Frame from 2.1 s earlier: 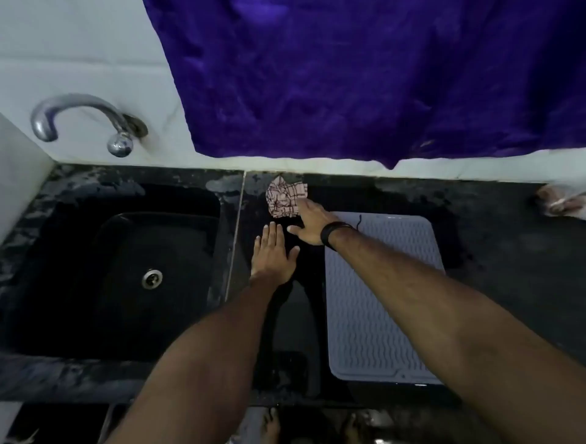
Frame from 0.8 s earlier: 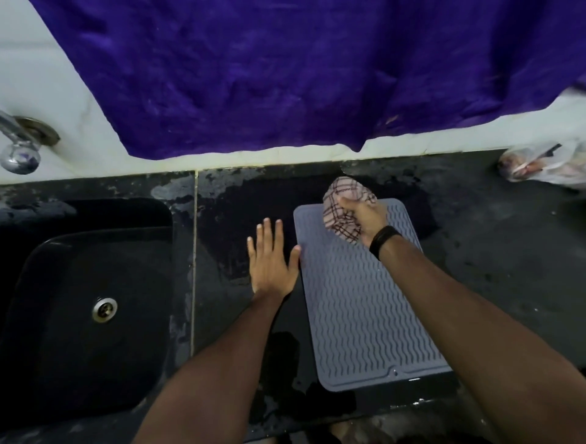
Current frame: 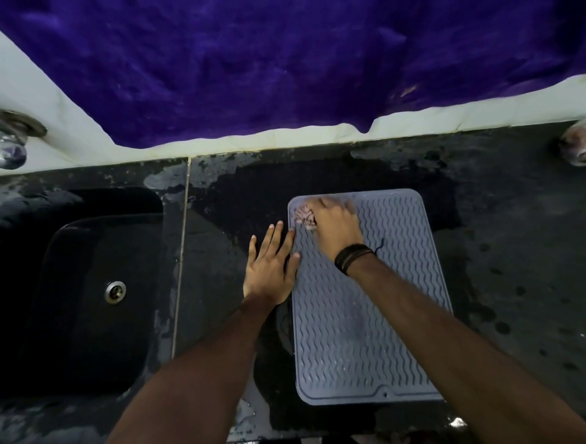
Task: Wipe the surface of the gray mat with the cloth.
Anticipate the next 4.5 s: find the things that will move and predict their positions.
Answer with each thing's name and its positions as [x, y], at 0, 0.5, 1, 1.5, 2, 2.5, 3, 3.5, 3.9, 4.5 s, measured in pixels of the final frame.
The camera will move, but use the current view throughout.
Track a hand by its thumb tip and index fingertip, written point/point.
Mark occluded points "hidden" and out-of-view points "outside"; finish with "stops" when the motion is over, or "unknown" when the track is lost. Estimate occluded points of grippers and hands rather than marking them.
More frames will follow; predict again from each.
pink checkered cloth: [309, 216] [310, 248] [305, 229] [302, 237] [312, 293] [320, 353] [313, 363] [308, 357] [343, 411] [355, 397]
left hand: [293, 253]/[289, 229] [290, 253]/[288, 228] [290, 252]/[289, 229] [290, 251]/[288, 230] [289, 253]/[288, 229] [290, 252]/[288, 228] [291, 252]/[289, 229] [305, 295]/[299, 265] stops
right hand: [320, 226]/[309, 200] [318, 262]/[312, 233] [308, 241]/[308, 215] [306, 246]/[305, 224] [320, 315]/[314, 281] [320, 380]/[311, 346] [305, 378]/[304, 342] [313, 375]/[313, 342] [336, 437]/[323, 394] [357, 419]/[342, 381]

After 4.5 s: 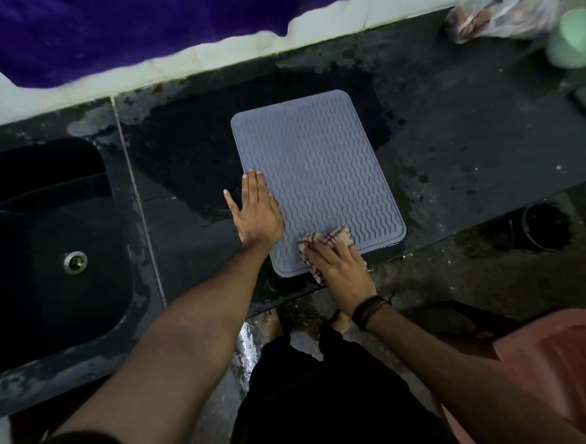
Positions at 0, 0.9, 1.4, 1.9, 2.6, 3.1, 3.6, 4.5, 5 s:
pink checkered cloth: [323, 250] [307, 199] [343, 231] [383, 237] [396, 227] [394, 224] [388, 189] [406, 220] [396, 227]
left hand: [266, 196]/[254, 175] [285, 193]/[271, 170] [287, 192]/[272, 173] [298, 194]/[278, 176] [325, 186]/[297, 167] [330, 188]/[302, 167] [340, 184]/[307, 166] stops
right hand: [329, 269]/[312, 247] [313, 214]/[305, 194] [351, 238]/[334, 222] [392, 252]/[365, 243] [402, 241]/[377, 233] [400, 244]/[382, 226] [389, 210]/[376, 184] [412, 233]/[394, 216] [407, 243]/[383, 231]

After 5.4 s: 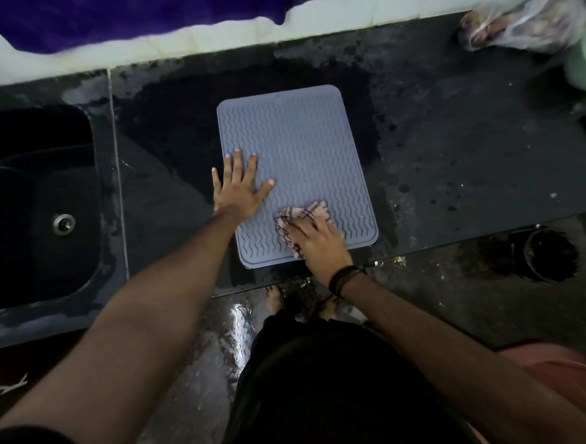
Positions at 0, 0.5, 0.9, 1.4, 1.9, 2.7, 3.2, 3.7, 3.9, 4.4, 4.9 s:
pink checkered cloth: [300, 222] [268, 230] [266, 230] [303, 198] [344, 228] [361, 195] [373, 218] [316, 199] [317, 212] [303, 193] [274, 159]
left hand: [269, 182]/[250, 155] [270, 180]/[251, 154] [270, 180]/[251, 154] [271, 180]/[251, 154] [283, 174]/[250, 153] [285, 174]/[273, 151] [286, 172]/[273, 151] [270, 184]/[246, 165] [269, 183]/[245, 164] [267, 183]/[243, 166] [265, 185]/[240, 167]
right hand: [308, 241]/[291, 221] [266, 247]/[253, 235] [261, 248]/[251, 237] [305, 215]/[294, 198] [352, 246]/[330, 230] [373, 206]/[359, 189] [382, 233]/[365, 218] [318, 225]/[303, 195] [324, 233]/[309, 208] [306, 208]/[289, 186] [278, 171]/[261, 151]

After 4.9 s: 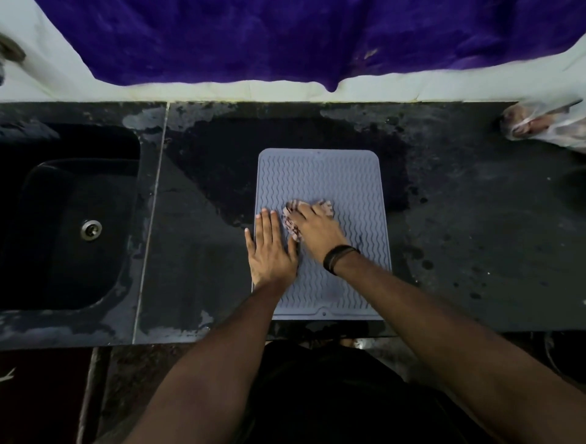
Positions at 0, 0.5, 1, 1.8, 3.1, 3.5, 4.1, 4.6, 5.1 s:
pink checkered cloth: [303, 214] [285, 200] [310, 202] [311, 206] [291, 153] [335, 158] [376, 165] [367, 164] [313, 158]
left hand: [289, 236]/[268, 213] [288, 235]/[269, 215] [290, 234]/[269, 213] [285, 197]/[269, 174] [293, 194]/[275, 175] [294, 194]/[276, 173] [300, 196]/[277, 174] [323, 197]/[310, 174] [322, 196]/[305, 176]
right hand: [304, 227]/[293, 204] [286, 213]/[275, 191] [310, 218]/[302, 192] [312, 222]/[307, 193] [286, 161]/[278, 154] [339, 163]/[332, 151] [380, 172]/[374, 159] [369, 175]/[363, 158] [312, 161]/[304, 154]

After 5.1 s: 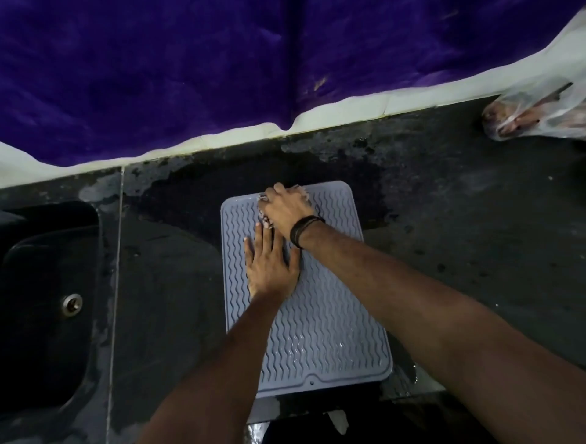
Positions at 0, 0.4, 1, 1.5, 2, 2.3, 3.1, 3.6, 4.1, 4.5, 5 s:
pink checkered cloth: [277, 203] [272, 194] [320, 194] [324, 258] [295, 199] [301, 205] [318, 235] [335, 283] [342, 198] [345, 198] [355, 199]
right hand: [275, 209]/[267, 200] [279, 197]/[266, 186] [328, 197]/[312, 180] [321, 262]/[316, 238] [292, 205]/[285, 191] [294, 211]/[291, 200] [315, 245]/[311, 226] [330, 297]/[320, 268] [341, 211]/[339, 191] [344, 207]/[341, 188] [351, 209]/[354, 192]

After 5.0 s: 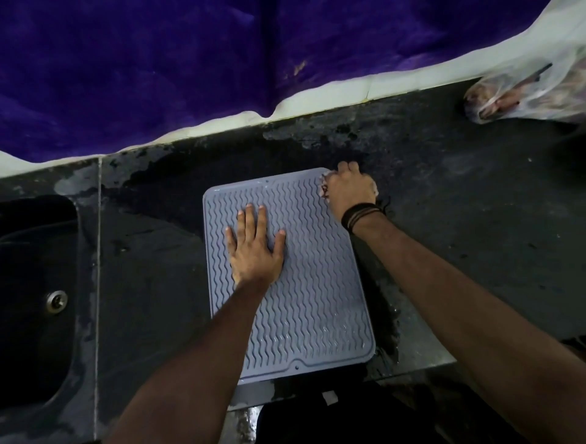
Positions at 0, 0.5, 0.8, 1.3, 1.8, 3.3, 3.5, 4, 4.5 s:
pink checkered cloth: [337, 186] [344, 224] [307, 215] [306, 280] [300, 341] [353, 315] [364, 353] [393, 337] [293, 340]
left hand: [279, 231]/[257, 206] [278, 231]/[258, 207] [272, 233]/[258, 209] [273, 231]/[257, 209] [275, 233]/[257, 210] [304, 269]/[284, 238] [305, 270]/[285, 238] [304, 268]/[284, 237] [258, 282]/[239, 244]
right hand: [333, 195]/[336, 179] [339, 230]/[339, 219] [287, 225]/[286, 209] [305, 302]/[300, 270] [294, 359]/[292, 324] [343, 333]/[337, 300] [366, 365]/[356, 333] [381, 354]/[370, 319] [289, 357]/[277, 319]

